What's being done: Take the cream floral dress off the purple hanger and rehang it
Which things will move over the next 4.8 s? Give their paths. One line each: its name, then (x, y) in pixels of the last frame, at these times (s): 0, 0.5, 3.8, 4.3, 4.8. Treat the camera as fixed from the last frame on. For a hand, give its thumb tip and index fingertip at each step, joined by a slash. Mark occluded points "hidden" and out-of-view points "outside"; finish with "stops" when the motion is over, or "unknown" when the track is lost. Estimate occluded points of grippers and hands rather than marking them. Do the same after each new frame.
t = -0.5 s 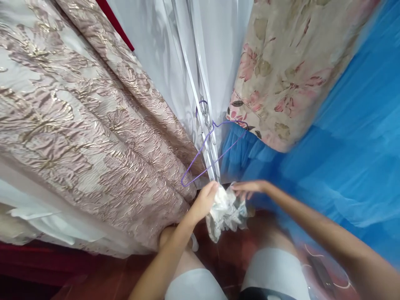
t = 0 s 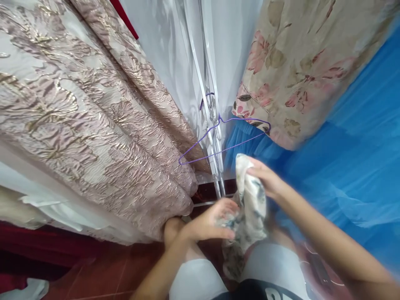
cream dress with blue flowers: (248, 212) (263, 213) (191, 215) (196, 196) (198, 186)
purple hanger: (219, 128) (219, 128) hidden hidden (207, 131)
left hand: (236, 240)/(236, 207) (226, 216)/(222, 218) unknown
right hand: (245, 174)/(237, 169) (273, 163)/(262, 166) (214, 219)/(205, 203) (241, 229)/(234, 227) (215, 198)/(219, 199)

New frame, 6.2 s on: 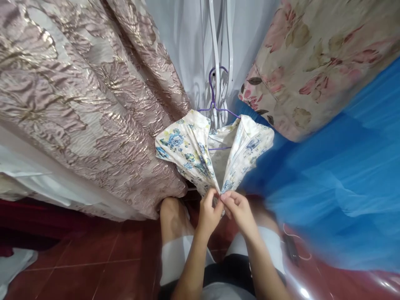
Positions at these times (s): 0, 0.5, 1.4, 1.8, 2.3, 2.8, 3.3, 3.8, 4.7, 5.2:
cream dress with blue flowers: (211, 163) (212, 163) (211, 158) (211, 157) (212, 156) (216, 162) (208, 149) (225, 163) (231, 214) (245, 198)
left hand: (220, 197)/(221, 199) (223, 200)/(224, 202) (218, 197)/(221, 198) (219, 197)/(222, 197) (224, 194)/(225, 195) (220, 132)/(213, 132) (139, 105)/(140, 112) (181, 157)/(183, 162) (230, 201)/(228, 188) (205, 199)/(199, 206)
right hand: (221, 195)/(223, 204) (225, 195)/(223, 204) (220, 198)/(223, 202) (219, 182)/(217, 190) (217, 120)/(214, 134) (221, 130)/(220, 143) (214, 160)/(221, 170) (214, 182)/(218, 190) (231, 207)/(227, 201) unknown

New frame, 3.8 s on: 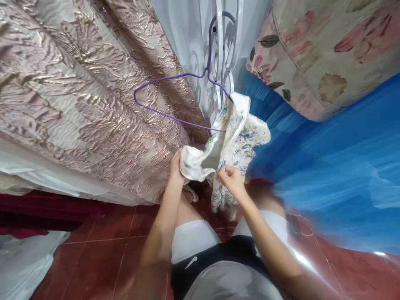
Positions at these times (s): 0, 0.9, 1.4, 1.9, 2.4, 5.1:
cream dress with blue flowers: (230, 150) (237, 206) (252, 187) (221, 157) (216, 135) hidden
left hand: (181, 145)/(184, 150) (236, 193)/(234, 178) (209, 188)/(203, 195) (180, 169)/(174, 168) (150, 106)/(154, 105) unknown
right hand: (218, 171)/(223, 179) (237, 198)/(233, 192) unknown

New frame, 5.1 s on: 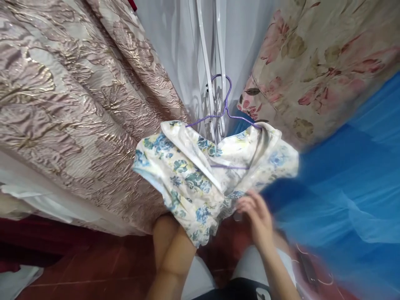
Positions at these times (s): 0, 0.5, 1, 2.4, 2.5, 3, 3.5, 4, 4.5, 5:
cream dress with blue flowers: hidden (219, 187) (213, 182) (224, 174) (226, 180) (230, 163) (227, 180) (253, 211) (261, 250) (241, 197)
right hand: (249, 201)/(248, 193) (250, 195)/(260, 186) (223, 196)/(223, 201) (233, 147)/(230, 155) (233, 151)/(231, 160) (228, 172)/(231, 179) (225, 209)/(230, 216) (245, 210)/(230, 216) (280, 228)/(276, 221) (268, 132)/(272, 135)

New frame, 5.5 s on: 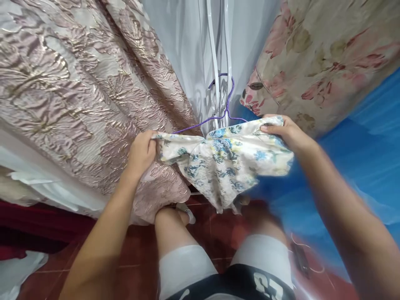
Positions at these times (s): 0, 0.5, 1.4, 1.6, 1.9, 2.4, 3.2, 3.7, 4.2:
cream dress with blue flowers: (222, 158) (225, 172) hidden hidden hidden (203, 172) (199, 167) (210, 161) (208, 164)
purple hanger: (226, 116) (226, 116) hidden hidden hidden (211, 115) stops
left hand: (154, 140)/(160, 139) (187, 134)/(188, 130) unknown
right hand: (258, 131)/(264, 129) (276, 136)/(275, 139) (237, 242)/(209, 223) (225, 242)/(208, 231) (229, 232)/(217, 224) (222, 188)/(223, 181) (213, 194)/(216, 199) (221, 200)/(223, 208) (215, 139)/(217, 151)

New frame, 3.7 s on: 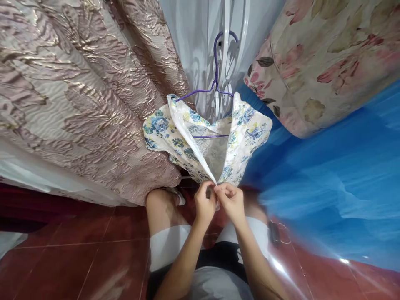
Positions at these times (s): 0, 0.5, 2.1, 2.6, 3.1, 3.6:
cream dress with blue flowers: (206, 146) (205, 149) (220, 153) (210, 198) (240, 207) (232, 162)
left hand: (214, 188)/(215, 186) (221, 191)/(224, 192) (150, 131)/(154, 133) (216, 163)/(220, 164) (219, 216)/(222, 205) (183, 168)/(179, 176)
right hand: (215, 187)/(216, 195) (215, 120)/(217, 134) (209, 181)/(213, 188) (217, 195)/(220, 186) (262, 174)/(259, 177) (257, 109)/(260, 116)

